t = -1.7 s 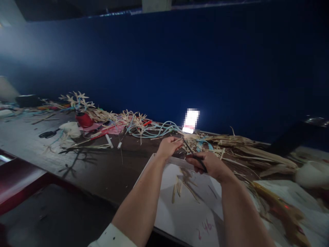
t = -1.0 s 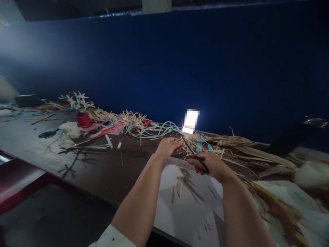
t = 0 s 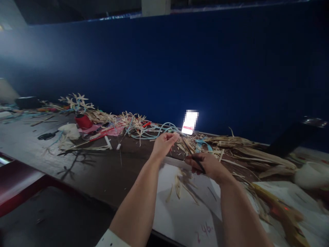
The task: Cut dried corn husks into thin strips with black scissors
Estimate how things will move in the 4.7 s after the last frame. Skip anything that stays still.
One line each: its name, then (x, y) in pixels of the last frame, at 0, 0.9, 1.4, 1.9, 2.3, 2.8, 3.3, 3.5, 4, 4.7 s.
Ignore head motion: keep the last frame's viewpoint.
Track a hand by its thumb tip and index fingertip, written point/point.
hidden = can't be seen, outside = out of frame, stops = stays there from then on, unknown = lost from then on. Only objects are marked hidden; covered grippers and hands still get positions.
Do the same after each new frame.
black scissors: (193, 156) (214, 145) (220, 146) (220, 147) (210, 143) (207, 143) (206, 146) stops
dried corn husk: (181, 138) (194, 140) (207, 140) (199, 145) (198, 140) (194, 140) (193, 142) (192, 141) (192, 141) (194, 143)
left hand: (178, 135)/(177, 137) (188, 140)/(187, 141) (196, 148)/(196, 152) (196, 149)/(198, 146) (197, 147)/(196, 152) (192, 149)/(190, 150) (194, 153)/(191, 152) (194, 154)/(193, 152) (194, 155)/(193, 153) (193, 154)/(191, 158)
right hand: (187, 161)/(185, 160) (201, 142)/(204, 139) (207, 141)/(212, 138) (207, 142)/(210, 140) (199, 146)/(202, 137) (195, 148)/(198, 138) (196, 149)/(196, 141) (194, 150)/(194, 141) stops

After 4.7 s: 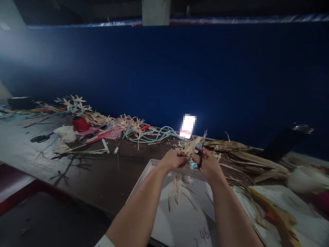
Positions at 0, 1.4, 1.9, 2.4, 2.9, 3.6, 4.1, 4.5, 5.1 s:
black scissors: (202, 149) (201, 149) (203, 149) (203, 150) (201, 150) (211, 150) stops
dried corn husk: (192, 147) (192, 147) (195, 145) (194, 141) (193, 140) (200, 146) stops
left hand: (192, 158)/(189, 162) (189, 157)/(188, 163) (190, 155)/(190, 161) (191, 151)/(190, 153) (191, 150)/(189, 151) (192, 162)/(192, 157) (188, 153)/(188, 151) (190, 152)/(191, 150) (192, 158)/(191, 155)
right hand: (191, 154)/(193, 146) (190, 155)/(191, 147) (193, 153)/(194, 146) (191, 153)/(194, 146) (190, 154)/(191, 147) (199, 148)/(201, 147) (199, 149)/(203, 148) (199, 149)/(203, 150) (198, 149)/(204, 153)

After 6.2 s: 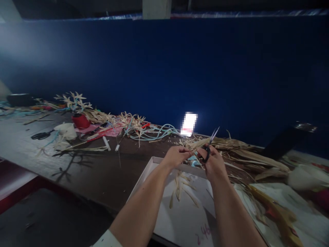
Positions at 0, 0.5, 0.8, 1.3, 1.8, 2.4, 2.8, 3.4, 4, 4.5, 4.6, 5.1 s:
black scissors: (209, 145) (207, 145) (209, 146) (207, 146) (206, 146) (210, 145) (197, 154) (192, 156) (202, 150) (204, 145) (208, 145) (211, 145)
dried corn husk: (198, 144) (195, 145) (196, 145) (196, 146) (195, 145) (196, 145) (195, 141) (193, 136) (185, 143) (191, 149) (190, 149) (187, 147)
left hand: (193, 153)/(192, 154) (194, 151)/(192, 154) (188, 145)/(190, 152) (194, 152)/(191, 153) (193, 151)/(190, 152) (196, 151)/(194, 151) unknown
right hand: (198, 147)/(201, 150) (196, 148)/(198, 149) (197, 148)/(202, 151) (196, 148)/(199, 151) (194, 149)/(196, 147) (198, 148)/(200, 146) (190, 154)/(188, 152) (187, 162)/(183, 158) (193, 150)/(192, 146) (194, 149)/(198, 141) (196, 149)/(200, 140) (198, 147)/(202, 140)

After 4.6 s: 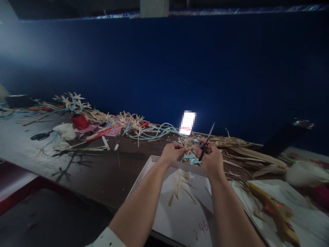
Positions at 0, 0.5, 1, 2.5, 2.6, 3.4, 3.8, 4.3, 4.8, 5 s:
black scissors: (206, 143) (209, 143) (216, 145) (192, 149) (191, 151) (189, 154) (190, 154) (192, 152) (191, 157) (190, 159)
dried corn husk: (188, 147) (185, 146) (175, 143) (182, 140) (182, 140) (181, 140) (181, 140) (181, 141) (180, 144) (180, 147)
left hand: (190, 149)/(186, 151) (187, 145)/(187, 148) (177, 143)/(176, 148) (182, 139)/(182, 138) (182, 139)/(182, 138) (182, 140)/(182, 142) (181, 141)/(181, 142) (182, 142)/(182, 142) (181, 146)/(181, 146) (180, 149)/(180, 149)
right hand: (194, 147)/(198, 139) (196, 145)/(200, 138) (204, 143)/(208, 137) (184, 151)/(184, 144) (183, 152)/(182, 146) (182, 156)/(180, 152) (184, 158)/(181, 154) (186, 154)/(184, 150) (187, 163)/(182, 158) (187, 166)/(183, 161)

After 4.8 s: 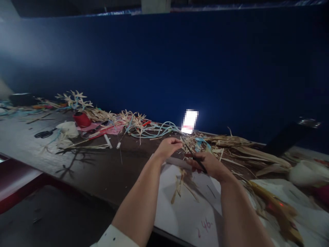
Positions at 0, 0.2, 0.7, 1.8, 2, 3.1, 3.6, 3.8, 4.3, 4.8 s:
black scissors: (193, 155) (193, 158) (193, 159) (205, 144) (204, 144) (203, 143) (201, 143) (201, 144) (197, 146) (187, 151)
dried corn husk: (182, 142) (182, 145) (181, 146) (188, 141) (191, 144) (192, 147) (191, 147) (191, 147) (185, 140) (181, 137)
left hand: (183, 144)/(183, 144) (182, 147)/(183, 147) (181, 149)/(182, 149) (188, 145)/(187, 140) (191, 147)/(189, 145) (193, 150)/(192, 151) (194, 149)/(191, 152) (193, 150)/(190, 152) (184, 139)/(183, 140) (181, 137)/(180, 137)
right hand: (189, 161)/(185, 156) (189, 164)/(185, 160) (189, 165)/(185, 162) (195, 145)/(195, 139) (194, 146)/(196, 137) (194, 147)/(196, 139) (192, 148)/(195, 139) (193, 148)/(194, 140) (190, 146)/(187, 143) (181, 154)/(178, 149)

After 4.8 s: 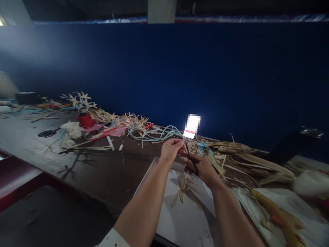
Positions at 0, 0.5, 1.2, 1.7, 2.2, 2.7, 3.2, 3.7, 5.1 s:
black scissors: (190, 156) (189, 156) (190, 156) (189, 157) (197, 152) (203, 150) (209, 148) (202, 152) (209, 150)
dried corn husk: (184, 142) (183, 142) (183, 141) (183, 141) (185, 143) (193, 146) (195, 152) (190, 146) (192, 145)
left hand: (184, 142)/(184, 142) (184, 141)/(183, 143) (183, 140)/(183, 141) (183, 140)/(183, 141) (184, 140)/(184, 142) (192, 148)/(190, 148) (196, 154)/(194, 154) (190, 146)/(189, 146) (191, 146)/(190, 148)
right hand: (184, 160)/(181, 154) (183, 161)/(180, 156) (184, 159)/(181, 154) (183, 161)/(180, 157) (189, 153)/(187, 151) unknown

